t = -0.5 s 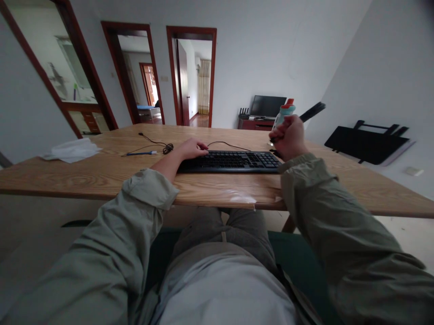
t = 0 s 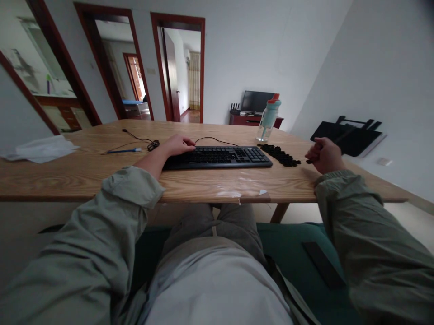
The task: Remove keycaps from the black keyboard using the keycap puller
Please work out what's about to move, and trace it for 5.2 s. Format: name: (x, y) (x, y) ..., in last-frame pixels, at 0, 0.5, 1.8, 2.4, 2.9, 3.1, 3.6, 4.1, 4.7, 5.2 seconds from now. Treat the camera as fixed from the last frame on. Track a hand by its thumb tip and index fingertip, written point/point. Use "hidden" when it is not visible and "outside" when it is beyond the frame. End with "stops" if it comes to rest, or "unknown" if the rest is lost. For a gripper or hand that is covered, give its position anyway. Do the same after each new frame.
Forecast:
black-handled keycap puller: (327, 147) (324, 147) (306, 156) (304, 157) (313, 137) (275, 119) (216, 138) (219, 141) stops
black keycap: (309, 162) (299, 167) hidden hidden (296, 163) hidden hidden hidden hidden hidden
left hand: (194, 151)/(195, 147) (194, 149)/(194, 146) (194, 148)/(193, 147) (195, 148)/(193, 147) (184, 145)/(183, 144) (182, 148)/(181, 149) (185, 149)/(185, 150) (198, 148)/(197, 145) (202, 153)/(204, 150) (199, 152)/(198, 148)
right hand: (315, 141)/(321, 149) (312, 149)/(316, 153) (299, 164)/(301, 167) (299, 167)/(300, 166) (297, 136)/(290, 140) (259, 121)/(255, 129) (202, 138)/(206, 147) (203, 140)/(205, 144) (207, 136)/(209, 145) (205, 144)/(209, 144)

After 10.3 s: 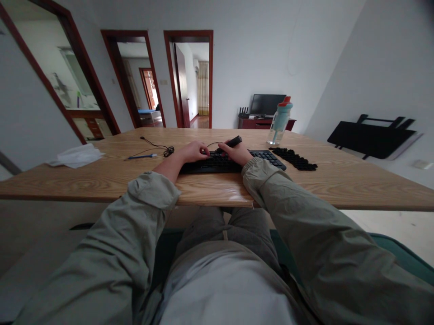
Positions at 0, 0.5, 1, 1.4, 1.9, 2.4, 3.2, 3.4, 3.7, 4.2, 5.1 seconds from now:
black-handled keycap puller: (231, 144) (229, 142) (224, 151) (221, 152) (220, 143) (218, 139) (216, 137) (216, 138) (218, 138) (220, 139) (230, 138)
right hand: (218, 144)/(220, 149) (218, 145)/(220, 149) (213, 155)/(217, 155) (211, 157)/(215, 155) (210, 149)/(215, 151) (211, 147)/(217, 150) (204, 154)/(210, 154) (205, 155)/(209, 153) (209, 153)/(210, 152) (205, 151)/(208, 153) (217, 137)/(218, 144)

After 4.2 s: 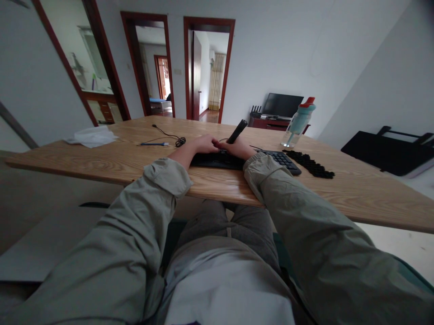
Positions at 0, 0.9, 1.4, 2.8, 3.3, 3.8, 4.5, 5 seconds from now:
black-handled keycap puller: (235, 135) (246, 135) (244, 136) (247, 139) (246, 139) (241, 135) (240, 134) (233, 147)
left hand: (217, 153)/(221, 150) (224, 149)/(223, 147) (223, 145)/(220, 143) (220, 146)/(220, 146) (220, 147)/(220, 147) (220, 152)/(220, 150) stops
right hand: (218, 145)/(221, 147) (233, 131)/(232, 140) (229, 139)/(229, 140) (237, 140)/(238, 146) (236, 139)/(237, 146) (232, 137)/(235, 143) (230, 139)/(234, 143) (223, 152)/(227, 151)

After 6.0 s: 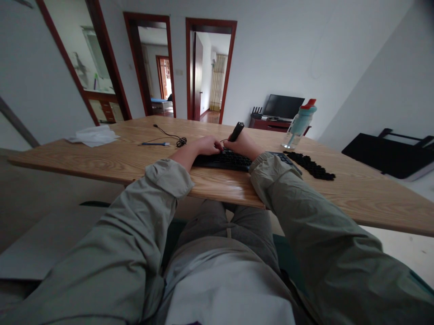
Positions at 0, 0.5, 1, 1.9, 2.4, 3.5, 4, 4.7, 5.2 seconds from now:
black-handled keycap puller: (235, 134) (234, 132) (233, 134) (243, 137) (245, 140) (249, 141) (248, 139) (248, 139) (245, 137)
left hand: (218, 153)/(223, 152) (223, 155)/(222, 153) (222, 154)/(223, 154) (219, 153)/(220, 151) (225, 154)/(225, 150) (225, 152)/(225, 147) (226, 154)/(227, 151) (208, 143)/(208, 145) (208, 143)/(207, 146)
right hand: (225, 144)/(229, 145) (221, 146)/(224, 146) (222, 145)/(225, 151) (229, 141)/(229, 147) (228, 142)/(229, 146) (234, 142)/(237, 147) (235, 139)/(235, 147) stops

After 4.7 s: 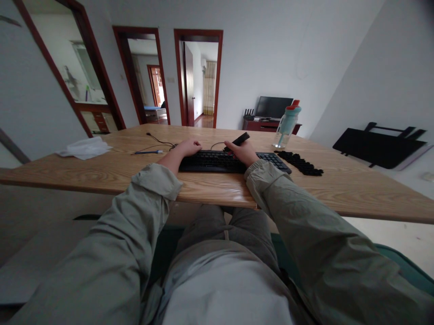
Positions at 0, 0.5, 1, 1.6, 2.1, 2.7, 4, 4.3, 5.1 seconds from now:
black-handled keycap puller: (237, 142) (235, 140) (231, 139) (229, 153) (219, 158) (227, 144) (222, 137) stops
left hand: (201, 148)/(201, 150) (200, 148)/(200, 151) (202, 149)/(201, 151) (201, 149)/(201, 151) (202, 151)/(201, 152) (212, 157)/(217, 157) (214, 159)/(215, 156) (214, 157)/(215, 156) (217, 155)/(214, 156)
right hand: (225, 142)/(228, 150) (223, 141)/(225, 150) (219, 140)/(224, 149) (218, 155)/(221, 156) (213, 159)/(214, 158) (217, 149)/(219, 152) (212, 151)/(214, 153) (213, 153)/(220, 158) (215, 152)/(216, 156)

